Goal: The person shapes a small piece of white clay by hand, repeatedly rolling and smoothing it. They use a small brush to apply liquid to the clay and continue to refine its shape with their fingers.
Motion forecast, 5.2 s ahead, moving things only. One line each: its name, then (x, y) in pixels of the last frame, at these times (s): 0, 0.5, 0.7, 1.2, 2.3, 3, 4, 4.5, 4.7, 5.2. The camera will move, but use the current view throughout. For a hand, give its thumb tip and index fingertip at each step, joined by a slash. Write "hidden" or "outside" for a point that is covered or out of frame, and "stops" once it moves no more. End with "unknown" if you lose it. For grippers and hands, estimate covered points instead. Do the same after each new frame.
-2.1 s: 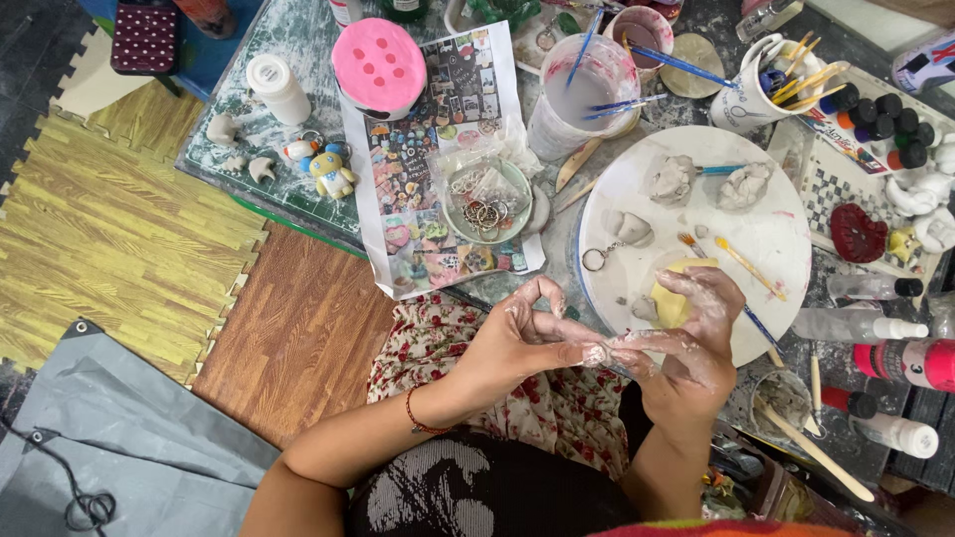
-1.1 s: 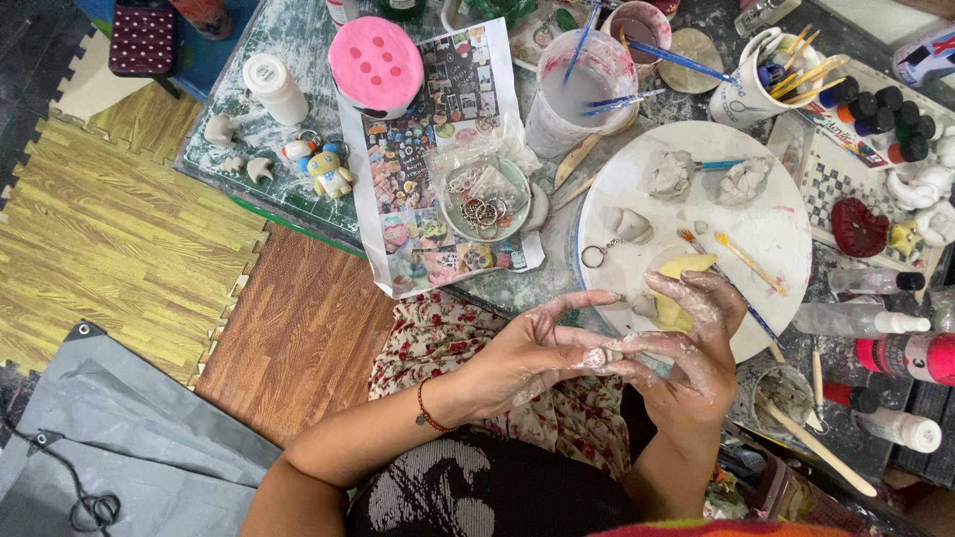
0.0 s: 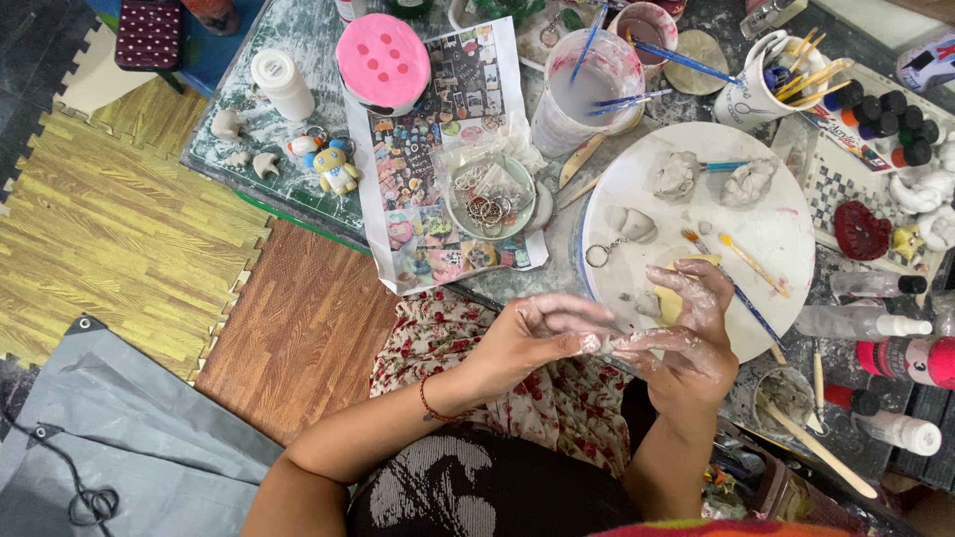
small piece of white clay: (606, 343) (611, 352) (610, 357) (610, 372) (612, 390) (618, 392) (621, 388) (622, 386) (620, 390) (618, 373)
left hand: (586, 343)/(604, 315) (591, 354)/(610, 344) (591, 363)/(608, 343) (592, 393)/(606, 358) (595, 407)/(606, 371) (589, 404)/(597, 381) (600, 394)/(615, 377) (600, 390)/(613, 378) (600, 392)/(619, 379) (598, 391)/(606, 363)
right hand: (612, 359)/(626, 339) (616, 367)/(626, 346) (614, 371)/(625, 352) (629, 383)/(622, 368) (633, 393)/(622, 385) (647, 402)/(642, 387) (620, 391)/(634, 385) (618, 429)/(636, 388) (618, 408)/(631, 377) (618, 397)/(641, 371)

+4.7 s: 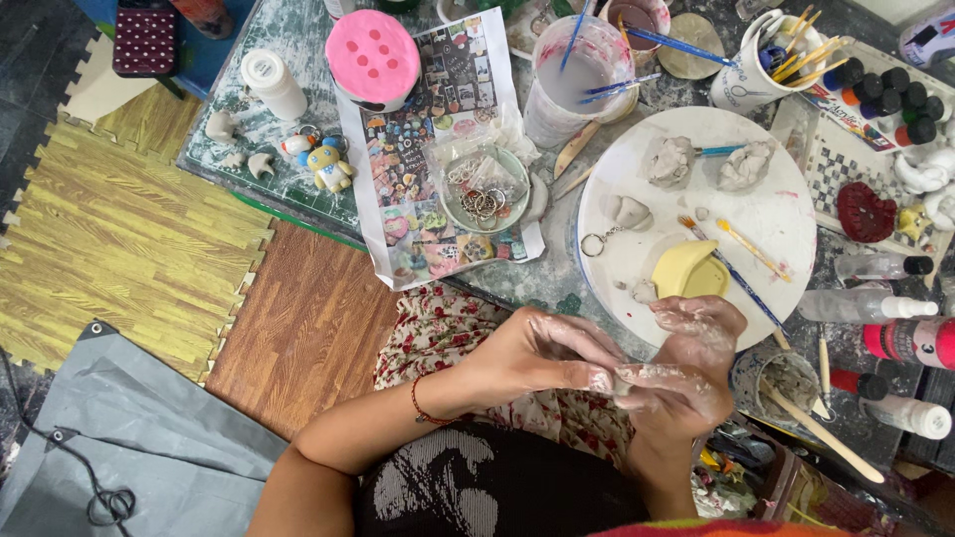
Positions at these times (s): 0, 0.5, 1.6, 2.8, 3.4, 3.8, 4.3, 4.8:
small piece of white clay: (618, 383) (615, 366) (594, 284) (602, 287) (599, 288) (617, 298) (718, 366) (678, 370)
left hand: (598, 386)/(618, 372) (596, 385)/(604, 357) (580, 295)/(590, 276) (583, 297)/(600, 281) (586, 297)/(600, 278) (602, 310)/(615, 286) (696, 360)/(721, 352) (661, 370)/(679, 361)
right hand: (615, 401)/(629, 371) (615, 391)/(639, 363) (645, 303)/(667, 295) (623, 289)/(638, 284) (744, 280)/(752, 279) (802, 337)/(817, 334) (809, 395)/(812, 388) (691, 404)/(752, 371)

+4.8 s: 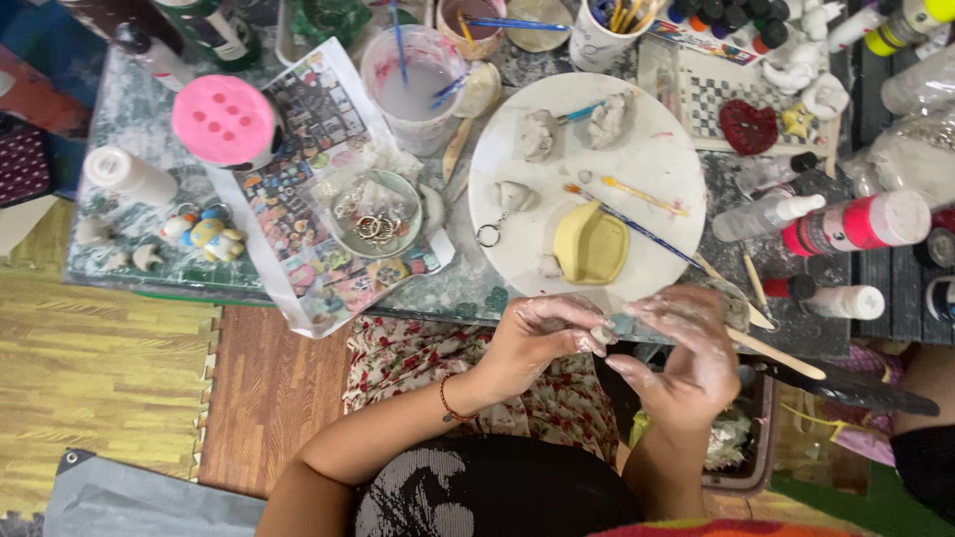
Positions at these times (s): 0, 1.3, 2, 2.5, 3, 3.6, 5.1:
small piece of white clay: (603, 334) (585, 391) (590, 381) (593, 402) (581, 395) (588, 373) (593, 386)
left hand: (588, 339)/(601, 325) (573, 394)/(587, 372) (576, 390)/(595, 351) (573, 418)/(583, 387) (565, 412)/(582, 363) (573, 383)/(586, 361) (574, 385)/(590, 363)
right hand: (609, 365)/(652, 320) (572, 406)/(586, 369) (584, 407)/(603, 386) (597, 402)/(595, 376) (588, 388)/(592, 390) (626, 381)/(623, 349) (603, 385)/(600, 368)

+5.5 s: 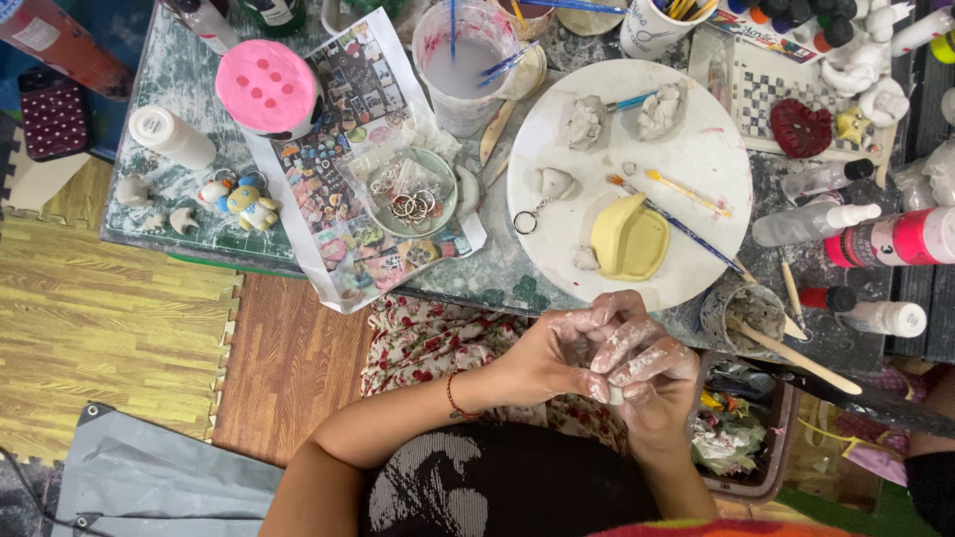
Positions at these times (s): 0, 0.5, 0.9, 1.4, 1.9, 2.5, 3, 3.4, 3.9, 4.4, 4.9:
small piece of white clay: (615, 394) (621, 369) (614, 355) (615, 352) (617, 347) (577, 295) (570, 306) (574, 308) (583, 325) (589, 327) (589, 319)
blue-handled paintbrush with orange bristles: (676, 225) (676, 225) (676, 225) (676, 225) (676, 225) (676, 225) (729, 227) (782, 308) (739, 349) (752, 348) (788, 286)
left hand: (605, 395)/(629, 346) (603, 372)/(609, 360) (593, 352)/(611, 341) (598, 350)/(615, 345) (596, 355)/(611, 335) (572, 309)/(579, 271) (564, 318)/(578, 296) (569, 323)/(578, 298) (578, 339)/(587, 313) (580, 343)/(593, 315) (581, 338)/(596, 307)
right hand: (627, 392)/(624, 379) (632, 382)/(635, 361) (604, 383)/(638, 350) (597, 371)/(624, 371) (612, 363)/(630, 336) (690, 253)/(701, 240) (738, 243)/(745, 241) (790, 349)/(788, 316) (736, 333)/(821, 342) (764, 320)/(810, 342) (840, 315)/(819, 290)

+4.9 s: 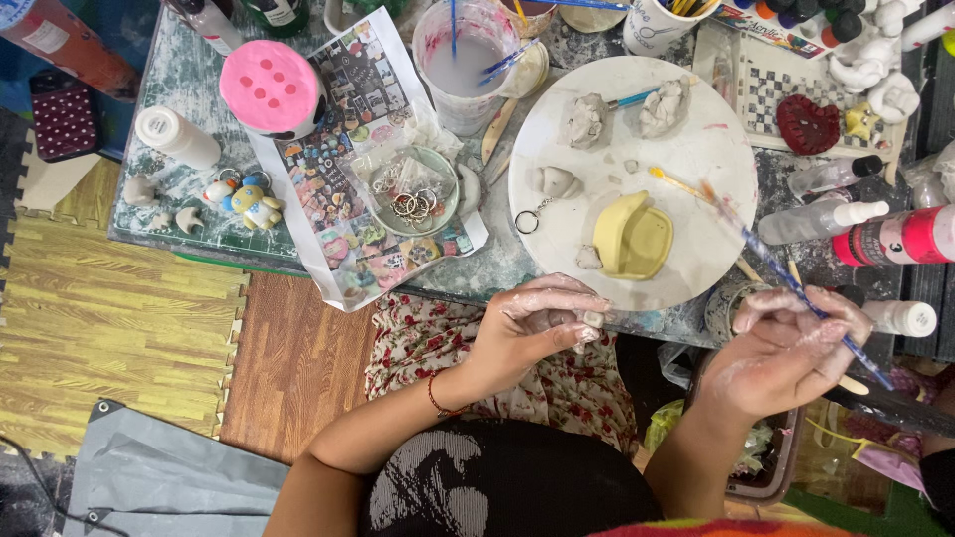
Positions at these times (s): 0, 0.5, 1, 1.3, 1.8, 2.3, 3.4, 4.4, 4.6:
small piece of white clay: (592, 319) (594, 317) (595, 318) (594, 316) (598, 317) (602, 325) (596, 315) (590, 335) (589, 338)
blue-handled paintbrush with orange bristles: (795, 288) (749, 370) (759, 416) (775, 406) (793, 367) (764, 364) (746, 223) (684, 205) (684, 205)
left hand: (585, 338)/(600, 307) (588, 334)/(591, 306) (587, 333)/(594, 306) (586, 336)/(594, 304) (586, 328)/(603, 305) (584, 333)/(599, 315) (578, 320)/(603, 306) (575, 341)/(580, 318) (576, 344)/(581, 324)
right hand: (852, 318)/(830, 292) (749, 352)/(822, 388) (789, 479)/(853, 429) (772, 445)/(854, 422) (822, 352)/(881, 394) (796, 337)/(846, 378) (735, 264)/(742, 241) (591, 350)/(608, 329) (583, 352)/(604, 332)

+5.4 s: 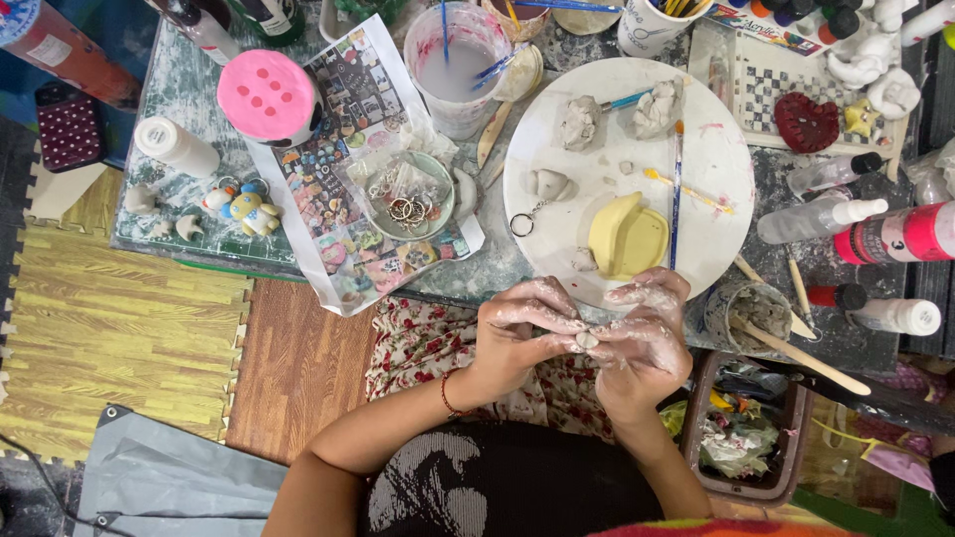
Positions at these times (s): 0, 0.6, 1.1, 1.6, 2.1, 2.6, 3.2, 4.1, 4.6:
small piece of white clay: (586, 340) (593, 335) (574, 342) (574, 347) (578, 353) stops
left hand: (574, 348)/(573, 329) (582, 352)/(574, 282) (569, 357)/(565, 322) (573, 372)/(569, 340) (571, 368)/(576, 337) (567, 381)/(558, 344) (562, 380)/(554, 344) (558, 373)/(554, 343) (563, 373)/(565, 347)
right hand: (588, 352)/(599, 330) (596, 320)/(594, 313) (579, 345)/(589, 343) (599, 346)/(591, 334) (569, 366)/(584, 341) (561, 376)/(586, 360) (564, 382)/(582, 370) (569, 378)/(574, 355) (573, 372)/(597, 356)

